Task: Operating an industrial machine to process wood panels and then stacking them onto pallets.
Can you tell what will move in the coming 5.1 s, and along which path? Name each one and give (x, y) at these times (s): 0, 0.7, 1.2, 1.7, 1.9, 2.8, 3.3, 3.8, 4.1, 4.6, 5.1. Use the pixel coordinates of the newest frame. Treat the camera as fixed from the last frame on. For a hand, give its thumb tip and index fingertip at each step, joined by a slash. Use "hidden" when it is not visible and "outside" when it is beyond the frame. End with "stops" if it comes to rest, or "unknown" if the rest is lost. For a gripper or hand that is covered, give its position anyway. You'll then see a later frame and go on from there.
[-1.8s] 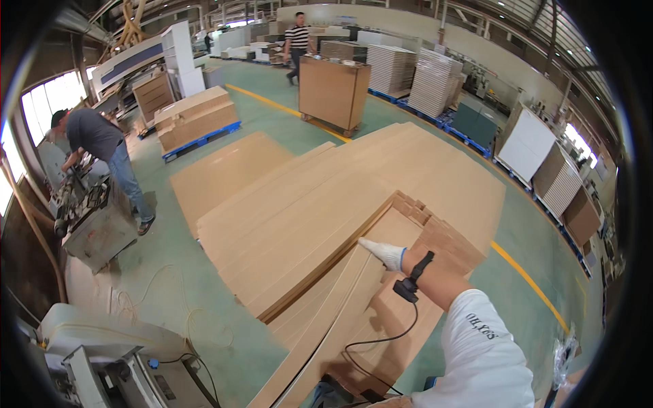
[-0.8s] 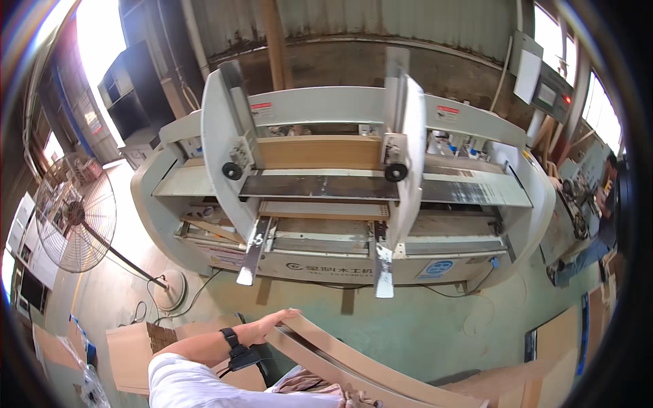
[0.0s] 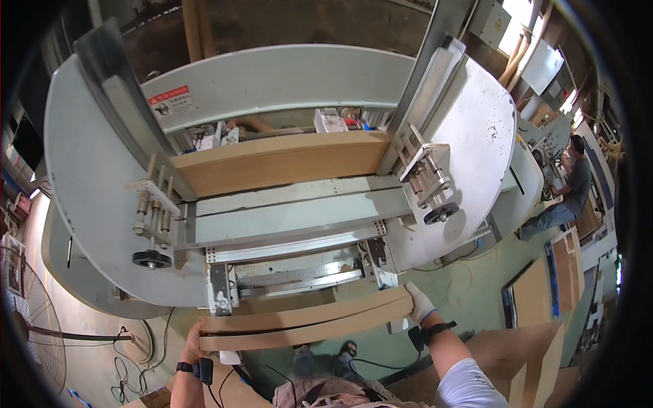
bundle of wood strips: (311, 333) (317, 322) (296, 325) (317, 341) (362, 274) (299, 18) (266, 98) (309, 137) (288, 125) stops
bundle of wood strips: (308, 315) (338, 308) (285, 341) (323, 345) (340, 345) (340, 345) (340, 345) (340, 345) (340, 345) (340, 345) (279, 339)
left hand: (202, 318)/(215, 323) (250, 348)/(261, 342) (296, 323)/(299, 316) (312, 349)/(326, 329) (352, 300)/(353, 267) outside/(286, 12) (265, 62)/(274, 77) (306, 138)/(306, 136) (329, 319)/(340, 320) (319, 303)/(321, 297) (327, 292)/(316, 295)
right hand: (411, 283)/(400, 288) (406, 280)/(411, 275) (400, 287)/(392, 289) (490, 297)/(479, 297) (503, 310)/(492, 310) (479, 364)/(482, 359) (489, 342)/(480, 348) (481, 321)/(470, 321) (463, 292)/(454, 292) (370, 299)/(355, 282) (370, 293)/(363, 279)

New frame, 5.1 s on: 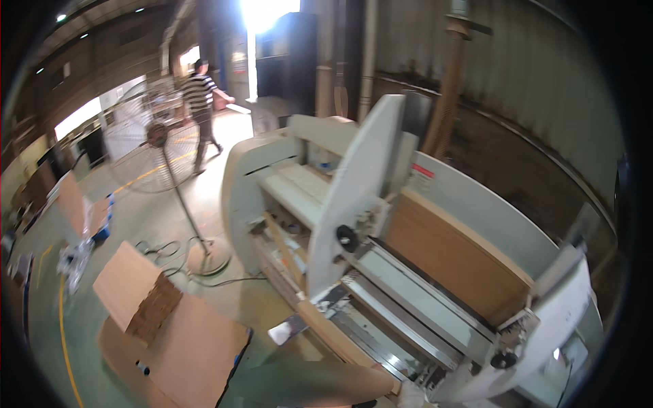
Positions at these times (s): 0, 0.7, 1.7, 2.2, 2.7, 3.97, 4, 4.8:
bundle of wood strips: (345, 347) (469, 348) (507, 166) (485, 227) (475, 222) stops
left hand: (379, 367)/(367, 365) (463, 348)/(458, 343) (519, 143)/(517, 164) (493, 218)/(489, 216) (449, 344)/(451, 353) unknown
right hand: (398, 396)/(405, 383) (500, 397)/(517, 377) unknown

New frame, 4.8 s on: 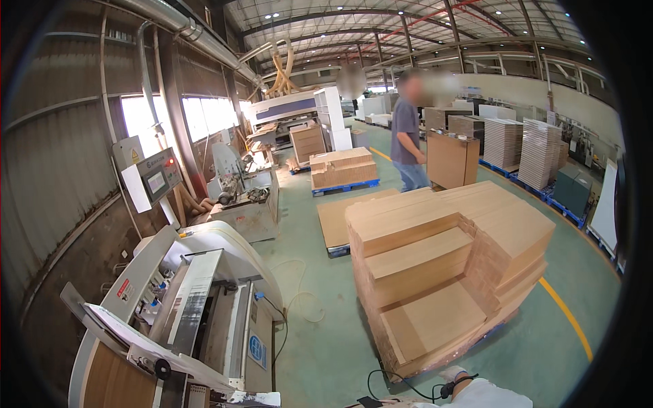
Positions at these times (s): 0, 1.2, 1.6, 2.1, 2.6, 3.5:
right hand: (439, 376)/(443, 376) (452, 384)/(456, 385) (443, 369)/(444, 367) (341, 311)/(334, 306) (226, 376)/(217, 367) (271, 359)/(264, 353)

